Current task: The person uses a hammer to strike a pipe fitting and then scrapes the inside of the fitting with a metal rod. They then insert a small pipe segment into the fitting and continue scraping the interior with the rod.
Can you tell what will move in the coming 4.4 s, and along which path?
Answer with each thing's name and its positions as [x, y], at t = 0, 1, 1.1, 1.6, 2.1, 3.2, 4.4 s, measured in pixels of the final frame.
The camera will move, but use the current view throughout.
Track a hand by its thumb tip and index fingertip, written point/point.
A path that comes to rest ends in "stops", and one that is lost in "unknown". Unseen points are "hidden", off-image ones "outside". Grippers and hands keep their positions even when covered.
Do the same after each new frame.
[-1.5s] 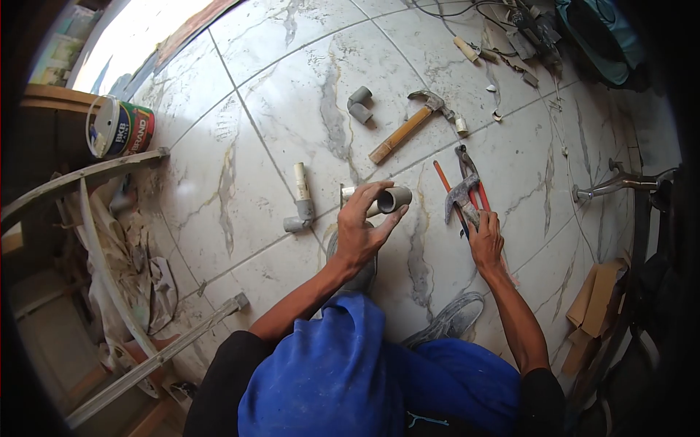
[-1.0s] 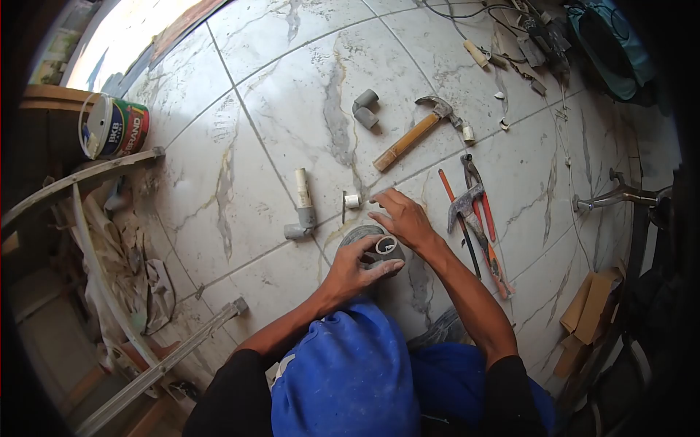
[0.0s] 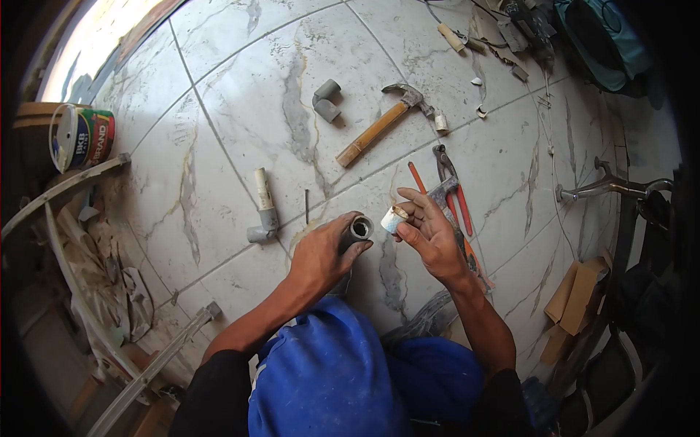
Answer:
gray elbow fitting with white pipe stub: [355, 232] [361, 241] [361, 241] [373, 243] [364, 237] [375, 251] [376, 249]
short white pipe segment: [394, 220] [377, 239] [376, 241] [406, 256] [385, 248] stops
left hand: [365, 244]/[355, 215] [364, 253]/[365, 223] [362, 255]/[365, 225] [366, 255]/[371, 225] [373, 253]/[367, 230] [371, 269]/[371, 239] [355, 254]/[374, 225]
right hand: [401, 221]/[395, 196] [383, 250]/[386, 222] [382, 250]/[384, 223] [398, 267]/[420, 235] [407, 222]/[408, 210] [397, 229]/[398, 226] [420, 228]/[423, 219]

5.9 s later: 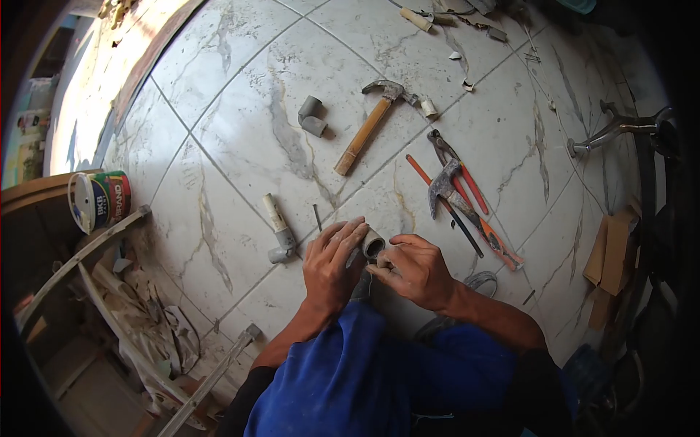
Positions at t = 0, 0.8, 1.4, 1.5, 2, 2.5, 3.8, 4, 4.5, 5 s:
gray elbow fitting with white pipe stub: [371, 245] [307, 207] [301, 201] stops
gray elbow fitting: [310, 116] [310, 116] [312, 107] [308, 107] [359, 186] [367, 202] [350, 206] [353, 222] [384, 249] [375, 253]
claw hammer with orange and black handle: [468, 211] [468, 211] [468, 211] [468, 211] [468, 211] [468, 211] [473, 217] [479, 203] [490, 200] [487, 205]
orange and black hacksaw blade: [445, 204] [445, 204] [445, 204] [445, 204] [445, 204] [445, 204] [445, 204] [445, 204] [441, 195] [426, 226]
left hand: [361, 249]/[364, 222] [309, 215]/[301, 193] [319, 106]/[297, 95] [320, 99]/[304, 100] [351, 153]/[363, 162] [357, 171]/[362, 171] [350, 215]/[369, 200] [355, 238]/[359, 205] [389, 259]/[388, 227] [344, 238]/[380, 230]
right hand: [373, 265]/[385, 260] [378, 237]/[386, 235] [447, 189]/[456, 176] [444, 192]/[453, 179] [416, 205]/[421, 191] [386, 241]/[390, 221] [452, 202]/[459, 180] [467, 185]/[477, 167] [447, 186]/[455, 174] [424, 194]/[433, 188]

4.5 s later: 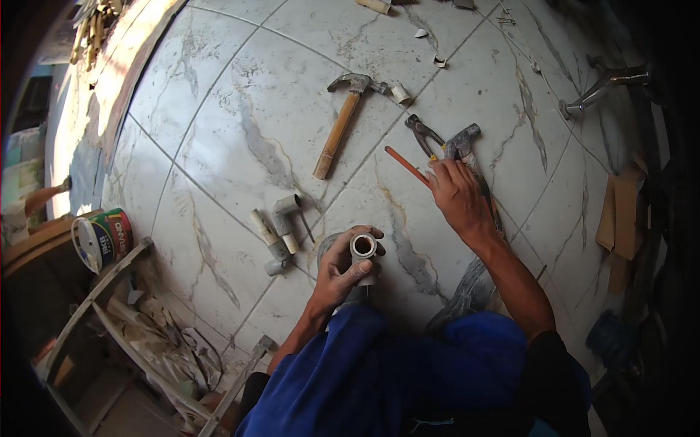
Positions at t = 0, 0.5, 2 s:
gray elbow fitting: [363, 253] [352, 259] [332, 223]
orange and black hacksaw blade: [429, 182] [419, 216] [422, 210]
left hand: [370, 263]/[369, 227] [320, 249]/[359, 233] [312, 201]/[333, 208]
right hand: [432, 173]/[437, 159] [409, 184]/[418, 176] [417, 210]/[420, 200]

